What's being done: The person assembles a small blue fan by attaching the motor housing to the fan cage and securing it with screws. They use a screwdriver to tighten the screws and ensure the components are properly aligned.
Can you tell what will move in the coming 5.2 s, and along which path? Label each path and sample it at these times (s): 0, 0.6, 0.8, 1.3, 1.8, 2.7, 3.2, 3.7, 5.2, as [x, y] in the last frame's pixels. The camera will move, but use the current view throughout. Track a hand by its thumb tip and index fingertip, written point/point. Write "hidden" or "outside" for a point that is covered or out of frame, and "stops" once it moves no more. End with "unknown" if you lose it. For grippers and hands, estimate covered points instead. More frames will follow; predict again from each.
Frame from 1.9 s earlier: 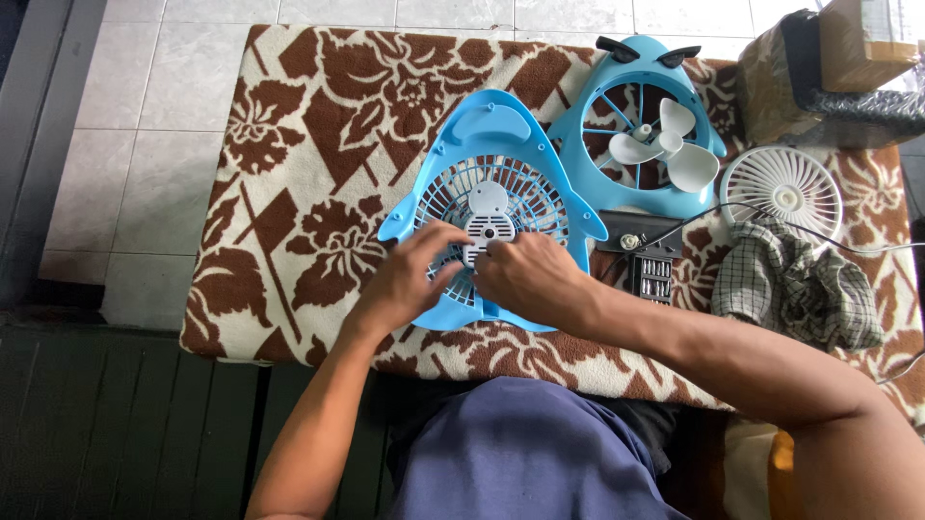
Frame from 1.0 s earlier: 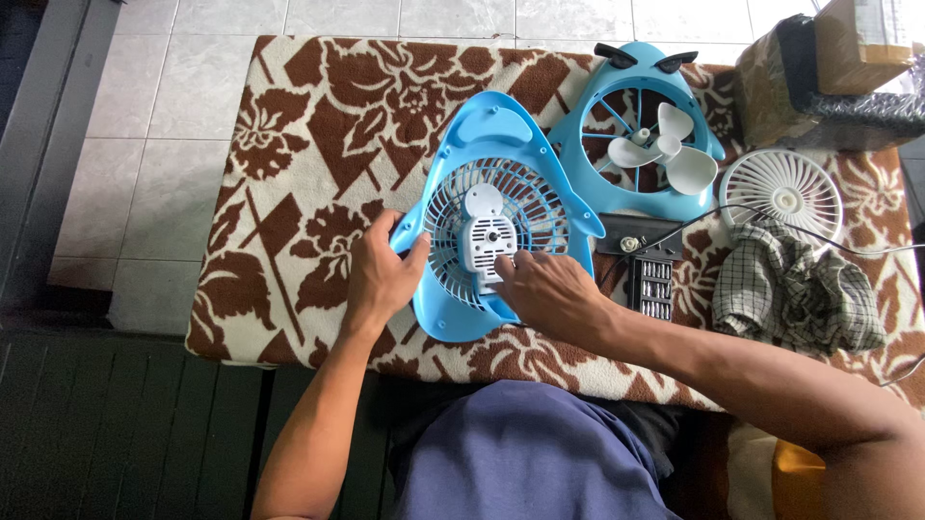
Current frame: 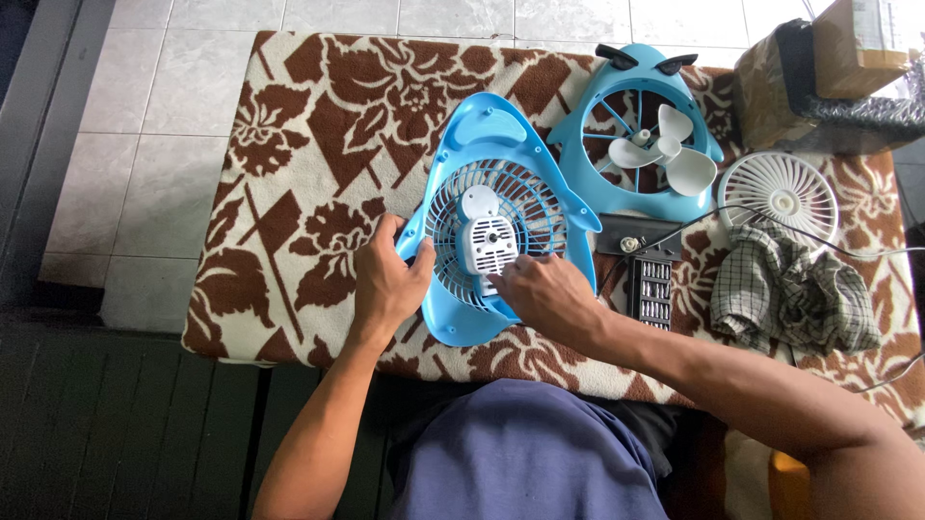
left hand: [427, 241]/[418, 243] [427, 241]/[417, 244] [426, 242]/[415, 245] [421, 244]/[411, 245] [412, 248]/[399, 248] [426, 244]/[411, 248] [428, 240]/[420, 247] [450, 254]/[438, 208] [457, 264]/[440, 202]
right hand: [503, 288]/[526, 296] [507, 295]/[521, 282] [511, 292]/[508, 279] [508, 285]/[511, 276] [509, 294]/[515, 284] [504, 295]/[513, 290] [503, 306]/[520, 280] [509, 294]/[529, 292] [513, 286]/[534, 299]

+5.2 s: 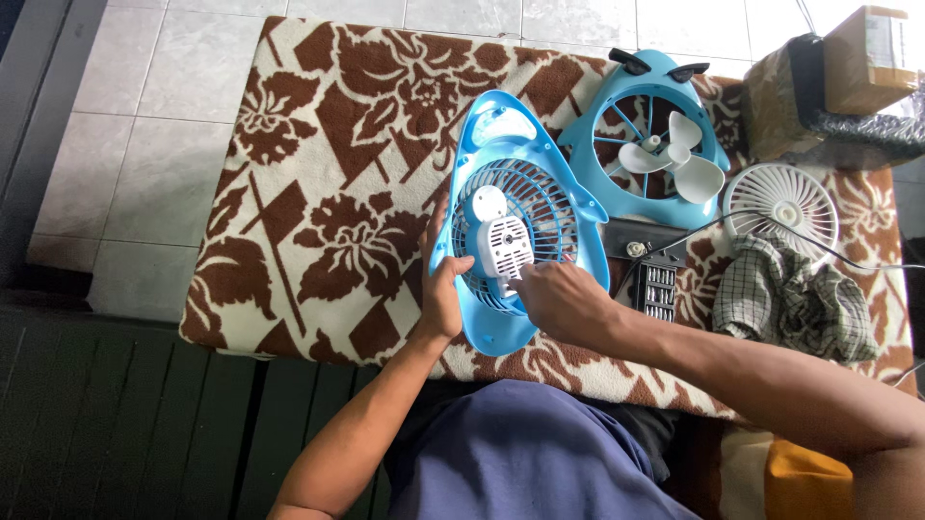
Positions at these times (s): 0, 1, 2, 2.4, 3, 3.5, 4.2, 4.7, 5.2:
left hand: [464, 263]/[450, 200] [461, 265]/[448, 199] [462, 264]/[447, 198] [461, 263]/[447, 199] [463, 265]/[446, 200] [460, 263]/[444, 200] [452, 261]/[444, 204] [439, 271]/[436, 231] [423, 271]/[430, 255]
right hand: [517, 288]/[538, 302] [532, 297]/[524, 285] [515, 288]/[531, 296] [533, 294]/[531, 285] [538, 296]/[540, 290] [526, 293]/[530, 290] [525, 292]/[526, 290] [513, 286]/[527, 278] [514, 299]/[508, 287]

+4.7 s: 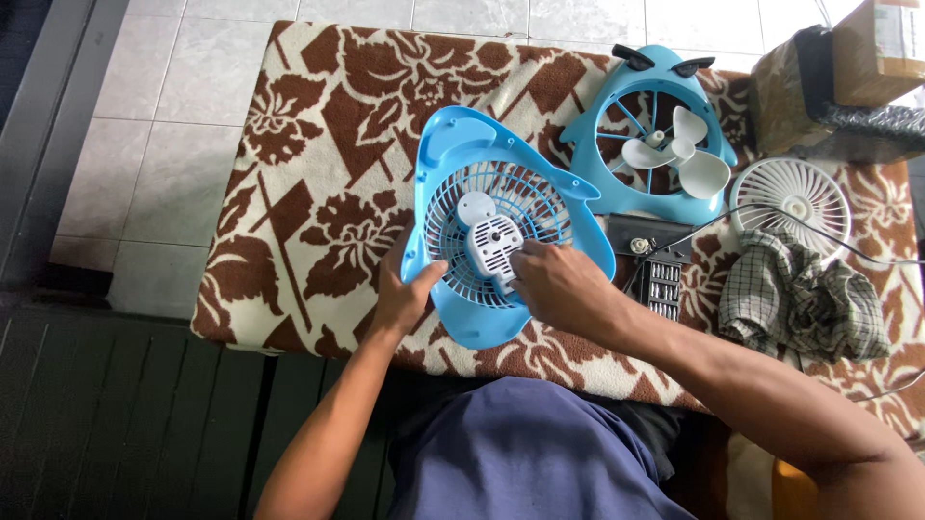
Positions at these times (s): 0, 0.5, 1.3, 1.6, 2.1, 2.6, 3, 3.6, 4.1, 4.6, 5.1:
small black screwdriver: hidden [506, 289] [496, 275] [560, 253] [542, 274] hidden hidden hidden hidden hidden hidden
left hand: [439, 269]/[436, 230] [423, 270]/[430, 254] [429, 268]/[435, 246] [428, 272]/[418, 212] [506, 287]/[495, 212] [507, 287]/[485, 218] [495, 276]/[489, 226] [494, 291]/[493, 220] [496, 285]/[495, 217] [496, 294]/[496, 220] [498, 294]/[496, 218]
right hand: [511, 284]/[525, 275] [513, 297]/[507, 285] [491, 291]/[511, 282] [550, 266]/[544, 250] [536, 281]/[535, 270] [523, 283]/[532, 278] [531, 287]/[527, 273] [527, 292]/[524, 274] [525, 296]/[516, 268] [527, 300]/[523, 288] [529, 300]/[524, 277]

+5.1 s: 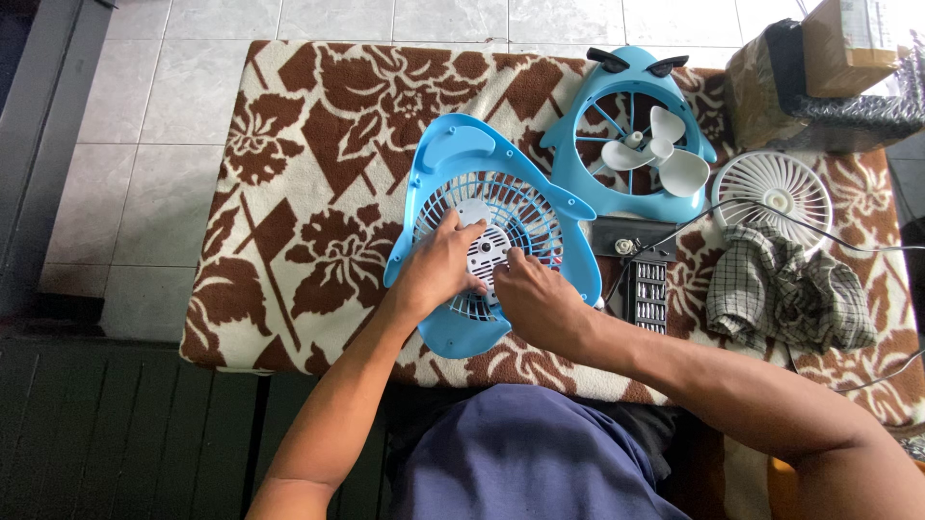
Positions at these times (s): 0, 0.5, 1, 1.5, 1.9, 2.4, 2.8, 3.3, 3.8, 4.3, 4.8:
right hand: [520, 302]/[514, 279] [522, 300]/[521, 294] [522, 295]/[522, 291] [518, 296]/[518, 287] [520, 299]/[527, 293] [518, 300]/[517, 301] [524, 302]/[524, 290] [517, 302]/[520, 301] [515, 300]/[517, 298] [512, 293]/[515, 293] [543, 266]/[563, 262]

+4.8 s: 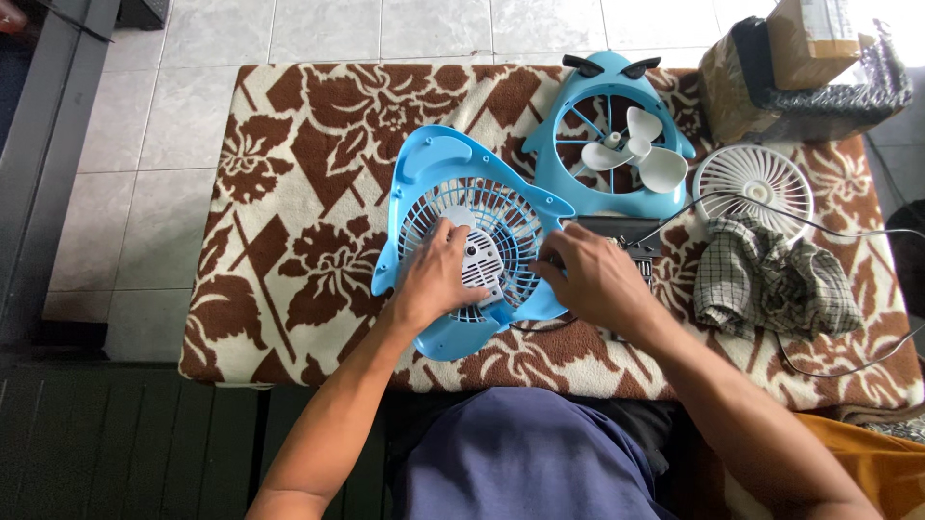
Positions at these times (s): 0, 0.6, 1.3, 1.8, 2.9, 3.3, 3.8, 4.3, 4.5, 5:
blue fan cage with white motor housing: [468, 244] [472, 243] [465, 260] [468, 255] [465, 259] stops
small black screwdriver: [551, 263] [551, 278] [529, 265] [479, 247] [447, 263] [434, 269] stops
left hand: [489, 297]/[464, 225] [489, 300]/[460, 227] [465, 318]/[465, 245] [451, 297]/[448, 243] [456, 285]/[424, 210] [451, 276]/[424, 208] [456, 276]/[429, 214] [442, 276]/[428, 218] stops
right hand: [532, 267]/[552, 262] [537, 286]/[548, 277] [536, 280]/[535, 254] [478, 252]/[476, 229] [436, 272]/[461, 257] [443, 279]/[432, 270] [441, 284]/[440, 262] [435, 282]/[459, 266] [445, 284]/[439, 255] [437, 284]/[452, 271]

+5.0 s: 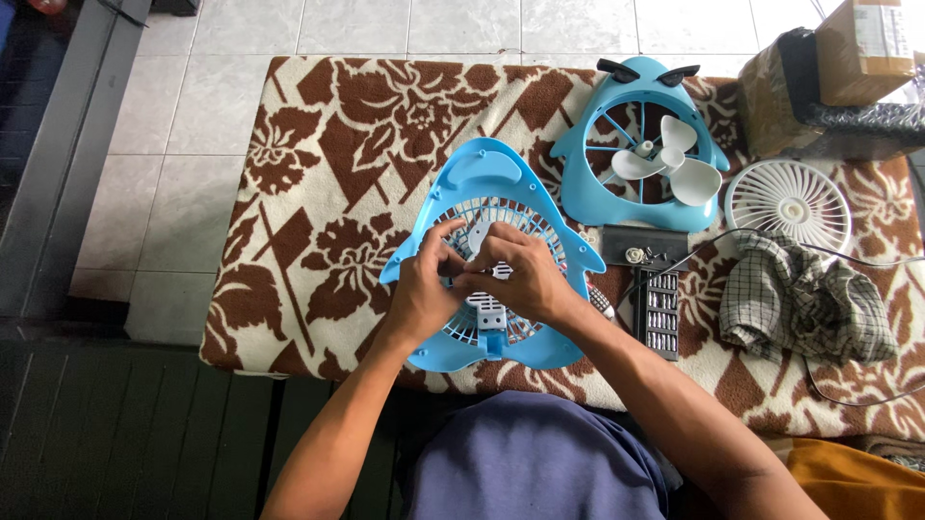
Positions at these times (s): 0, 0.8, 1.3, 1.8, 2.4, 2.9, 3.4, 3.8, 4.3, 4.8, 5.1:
small black screwdriver: [465, 272] [465, 271] hidden hidden hidden hidden [636, 224] [543, 272] [525, 271] hidden hidden
left hand: [472, 275]/[462, 219] [483, 286]/[466, 224] [468, 285]/[465, 230] [483, 309]/[454, 228] [481, 287]/[464, 246] [479, 286]/[467, 268] [509, 327]/[474, 240] stops
right hand: [464, 285]/[480, 273] [470, 283]/[476, 273] [476, 284]/[464, 275] [470, 281]/[474, 275] [478, 276]/[467, 275] [479, 285]/[463, 280] [674, 189]/[692, 168] [547, 266]/[553, 251] [520, 274]/[520, 260] [522, 281]/[513, 278] [523, 281]/[516, 277]

